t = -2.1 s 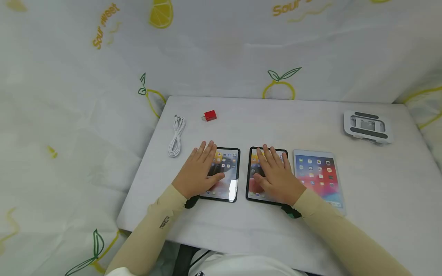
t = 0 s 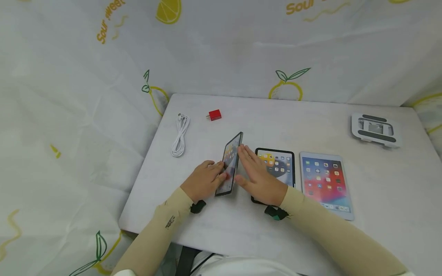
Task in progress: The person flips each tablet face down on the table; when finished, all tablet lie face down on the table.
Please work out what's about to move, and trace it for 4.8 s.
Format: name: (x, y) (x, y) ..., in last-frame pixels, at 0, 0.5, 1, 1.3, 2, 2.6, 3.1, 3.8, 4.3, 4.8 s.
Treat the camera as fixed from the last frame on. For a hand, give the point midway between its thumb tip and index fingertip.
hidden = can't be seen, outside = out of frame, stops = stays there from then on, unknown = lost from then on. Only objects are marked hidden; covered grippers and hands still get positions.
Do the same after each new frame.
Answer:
silver tablet with black bezel: (229, 164) (216, 162) (205, 162) (211, 166) (217, 170) (219, 173) stops
left hand: (230, 169) (215, 159) (198, 158) (199, 162) (206, 170) (240, 167) (264, 173) (265, 178) stops
right hand: (242, 161) (219, 161) (224, 178) (231, 182) (236, 185) (276, 177) (298, 179) unknown

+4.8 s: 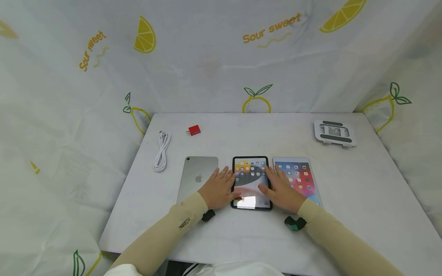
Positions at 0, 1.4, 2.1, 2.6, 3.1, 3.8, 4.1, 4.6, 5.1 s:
silver tablet with black bezel: (251, 182) (226, 173) (247, 179) stops
left hand: (243, 184) (220, 173) (238, 183) (242, 185) (251, 182) unknown
right hand: (267, 177) (241, 190) (264, 192) (266, 192) (281, 184) (301, 180) (306, 181) (314, 185) (312, 188)

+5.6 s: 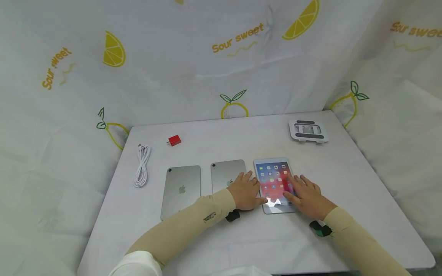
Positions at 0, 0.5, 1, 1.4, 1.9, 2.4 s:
tablet with white bezel: (276, 185) (276, 184) (276, 183) (276, 180) (274, 178) (271, 178)
right hand: (289, 186) (290, 181) (295, 174) (296, 171) (291, 170) (286, 170)

